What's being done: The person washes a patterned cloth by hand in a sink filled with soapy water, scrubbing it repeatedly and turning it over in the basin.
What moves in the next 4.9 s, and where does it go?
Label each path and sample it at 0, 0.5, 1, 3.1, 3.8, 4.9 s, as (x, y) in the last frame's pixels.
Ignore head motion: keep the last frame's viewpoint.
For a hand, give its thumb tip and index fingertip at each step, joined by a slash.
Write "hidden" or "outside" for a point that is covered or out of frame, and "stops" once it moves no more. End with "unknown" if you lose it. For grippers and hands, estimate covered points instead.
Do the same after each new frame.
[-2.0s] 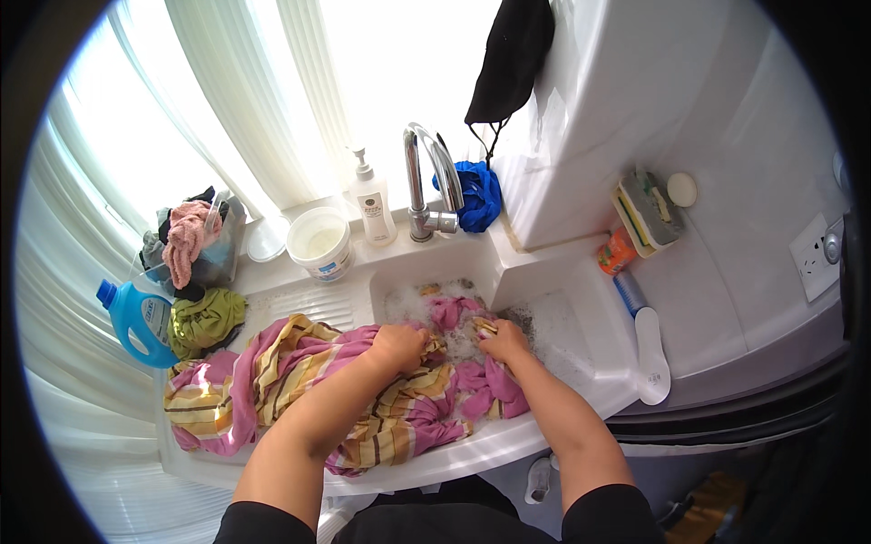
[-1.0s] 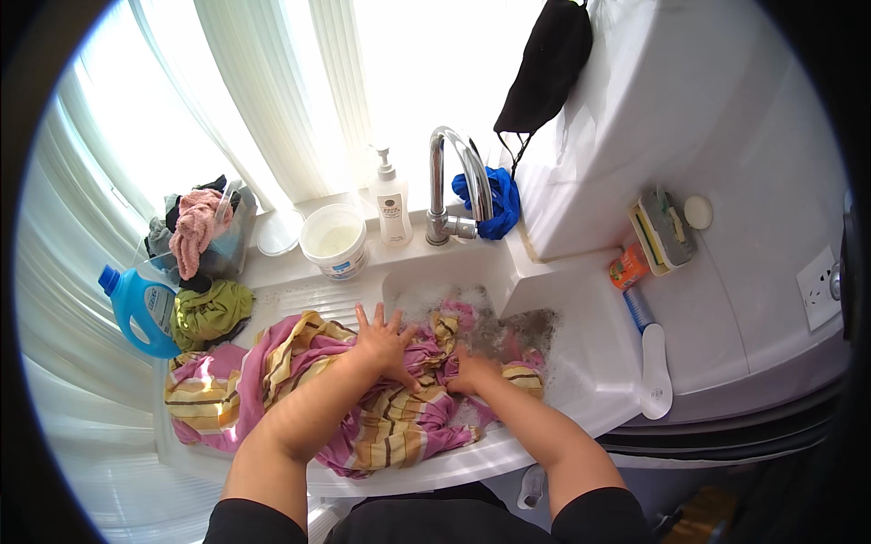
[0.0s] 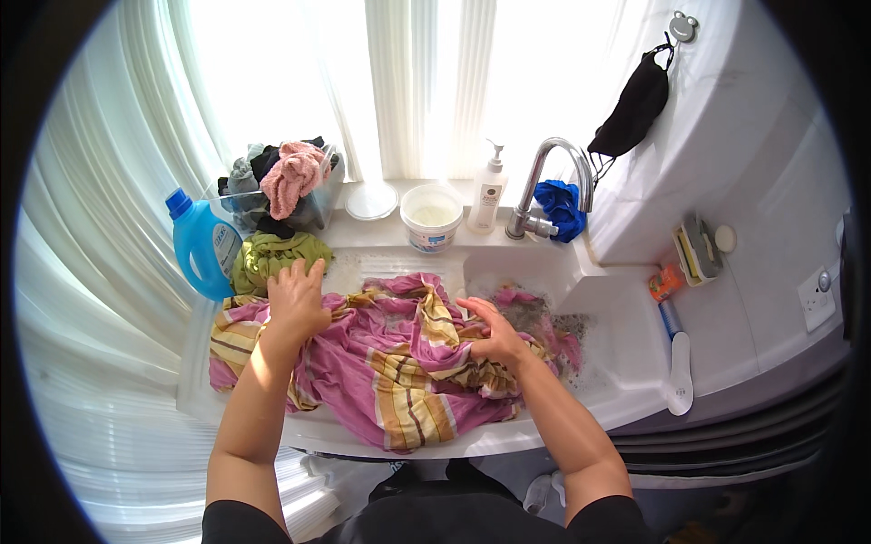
pink and yellow striped cloth: (385, 360) (377, 377) (377, 369) (375, 360) (368, 361) (371, 347)
left hand: (325, 306)/(315, 268) (400, 341)/(397, 336) (407, 319)/(390, 310) (402, 388)/(375, 352) (396, 405)/(375, 391) (422, 310)/(401, 311)
right hand: (466, 345)/(455, 300) (423, 379)/(416, 320) (410, 344)/(417, 317) (406, 403)/(414, 348) (413, 407)/(429, 381) (413, 322)/(422, 311)

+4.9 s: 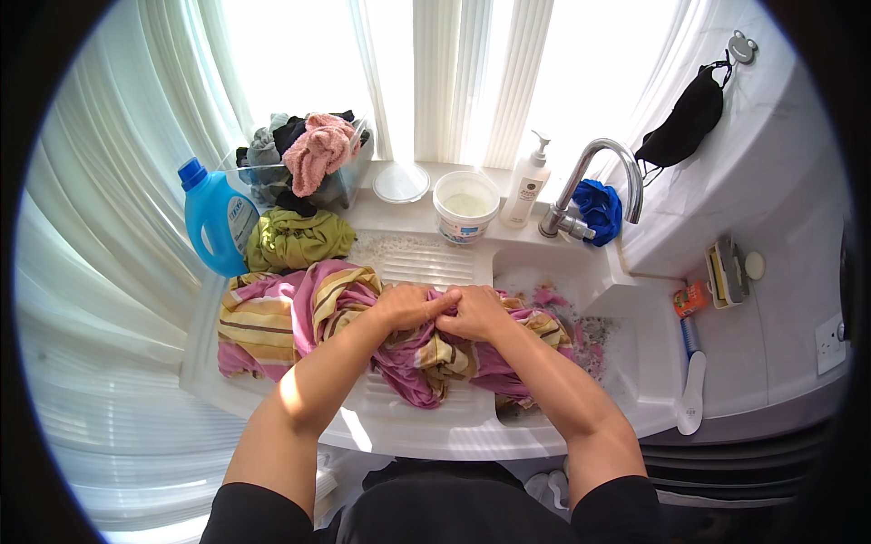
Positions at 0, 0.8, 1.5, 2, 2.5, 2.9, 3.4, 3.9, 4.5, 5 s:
pink and yellow striped cloth: (395, 340) (398, 350) (397, 342) (404, 345) (423, 360) (473, 346) (437, 347) (441, 349) stops
left hand: (453, 307)/(429, 304) (446, 430)/(444, 361) (439, 367)/(432, 357) (436, 314)/(436, 309) (413, 369)/(415, 314) (526, 300)/(500, 284) (513, 367)/(522, 339) (507, 329)/(513, 308) (518, 314)/(516, 302) (481, 345)/(495, 308)
right hand: (443, 319)/(452, 308) (447, 432)/(451, 367) (446, 381)/(454, 361) (428, 346)/(447, 323) (491, 383)/(513, 357) (629, 343)/(617, 349) (520, 369)/(538, 329) (531, 370)/(553, 331) (545, 352)/(564, 325) (544, 343)/(553, 324)

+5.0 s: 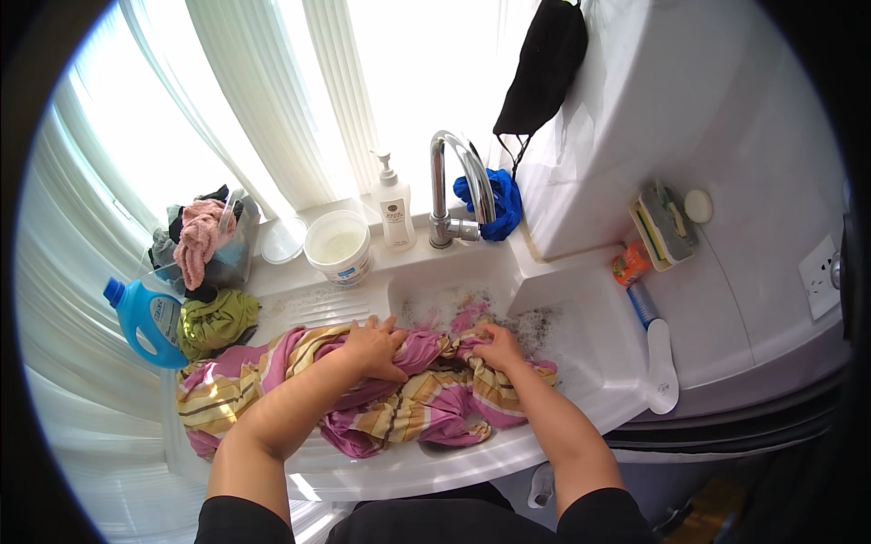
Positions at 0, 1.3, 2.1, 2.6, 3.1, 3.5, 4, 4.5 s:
pink and yellow striped cloth: (367, 388) (302, 410) (316, 405) (325, 396) (325, 399) (307, 405) (318, 406) (325, 398)
left hand: (396, 375)/(403, 334) (282, 309)/(288, 305) (332, 359)/(326, 362) (315, 315)/(310, 323) (324, 321)/(325, 326) (350, 430)/(340, 420) (333, 358)/(334, 362) (317, 305)/(304, 305)
right hand: (473, 351)/(481, 327) (317, 398)/(316, 377) (338, 372)/(339, 349) (333, 328)/(347, 314) (337, 340)/(344, 313) (357, 449)/(346, 411) (342, 392)/(355, 365) (345, 312)/(359, 291)

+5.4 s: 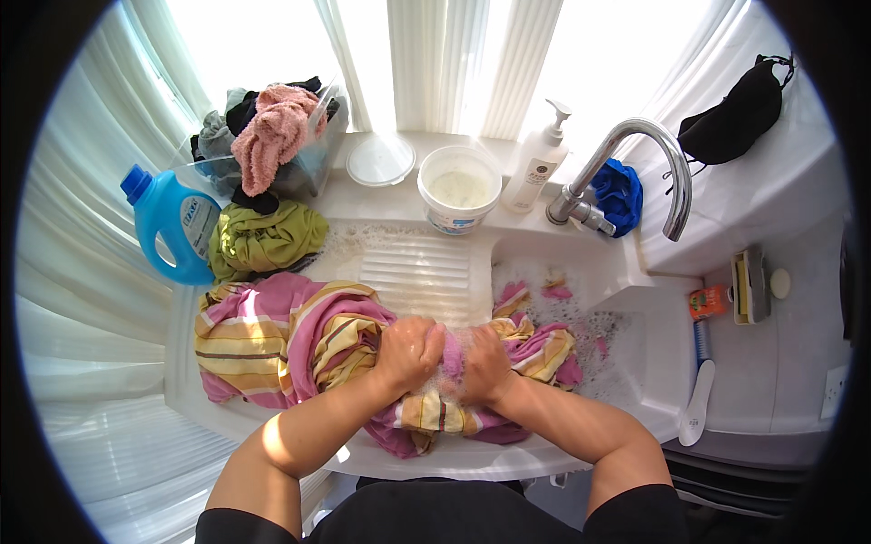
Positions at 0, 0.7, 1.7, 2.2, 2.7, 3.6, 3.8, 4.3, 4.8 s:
pink and yellow striped cloth: (385, 360) (403, 370) (427, 340) (439, 345) (439, 347) (393, 378) (386, 371) (372, 383) (371, 387)
left hand: (439, 331)/(430, 338) (420, 397)/(396, 335) (508, 344)/(511, 329) (507, 335)/(510, 316) (492, 360)/(489, 286) (319, 379)/(289, 365) (404, 319)/(363, 283) (417, 358)/(400, 362) (415, 366)/(392, 358)
right hand: (437, 377)/(453, 354) (506, 394)/(520, 359) (529, 357)/(538, 320) (571, 359)/(581, 337) (528, 345)/(565, 307) (450, 396)/(435, 345) (424, 301)/(467, 257) (409, 415)/(422, 392) (420, 408)/(435, 350)

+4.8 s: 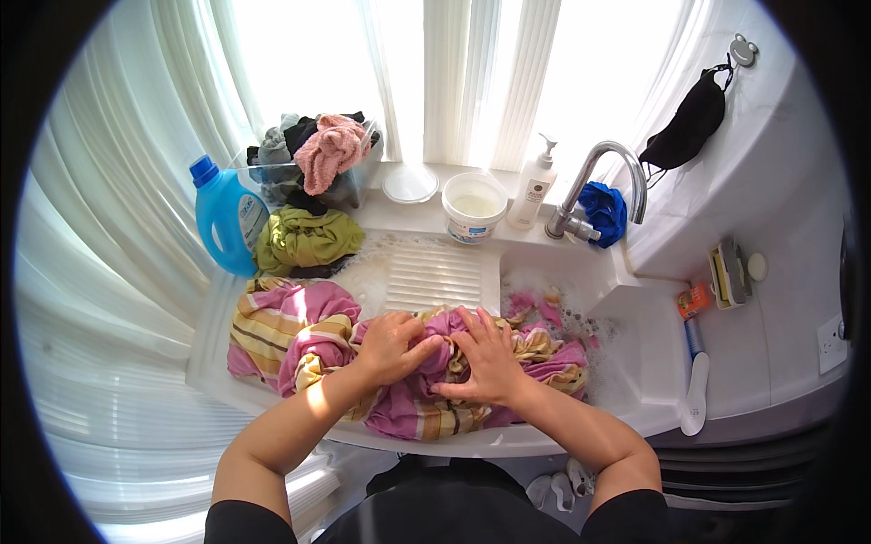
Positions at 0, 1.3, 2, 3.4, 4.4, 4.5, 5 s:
pink and yellow striped cloth: (397, 364) (400, 361) (398, 363) (404, 355) (406, 358) (407, 360) (413, 354)
left hand: (438, 343)/(418, 339) (462, 379)/(441, 367) (457, 346)/(430, 331) (442, 279)/(422, 280) (447, 330)/(437, 337) (445, 322)/(436, 331) (419, 274)/(401, 301)
right hand: (439, 388)/(454, 337) (452, 398)/(452, 360) (446, 361)/(441, 331) (441, 321)/(457, 293) (449, 358)/(456, 342) (448, 348)/(456, 336) (488, 375)/(502, 321)

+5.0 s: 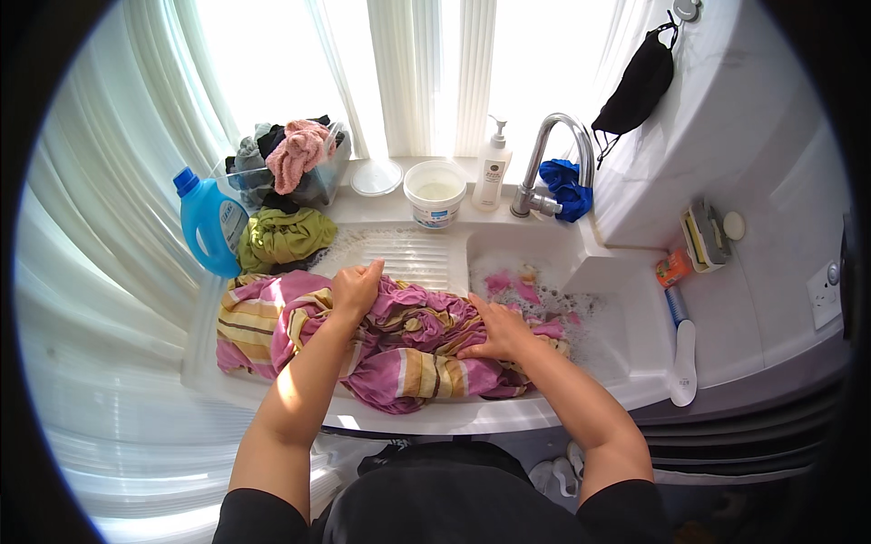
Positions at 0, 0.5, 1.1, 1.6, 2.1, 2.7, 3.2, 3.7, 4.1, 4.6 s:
pink and yellow striped cloth: (385, 337) (402, 339) (405, 338) (441, 330) (451, 337) (442, 311) (445, 325) (462, 317) (451, 293) (409, 299)
left hand: (384, 261)/(370, 288) (411, 351)/(393, 294) (377, 359)/(393, 333) (431, 300)/(426, 313) (432, 383)/(437, 306) (508, 314)/(504, 268) (492, 314)/(487, 292) (485, 299)/(492, 269) (397, 313)/(423, 283) (364, 285)/(366, 257)
right hand: (460, 354)/(469, 301) (547, 312)/(550, 315) (507, 347)/(505, 341) (535, 367)/(530, 318) (576, 315)/(572, 307) (532, 295)/(540, 258) (514, 311)/(519, 309) (522, 306)/(535, 306) (532, 250)/(543, 251) (458, 262)/(474, 254)

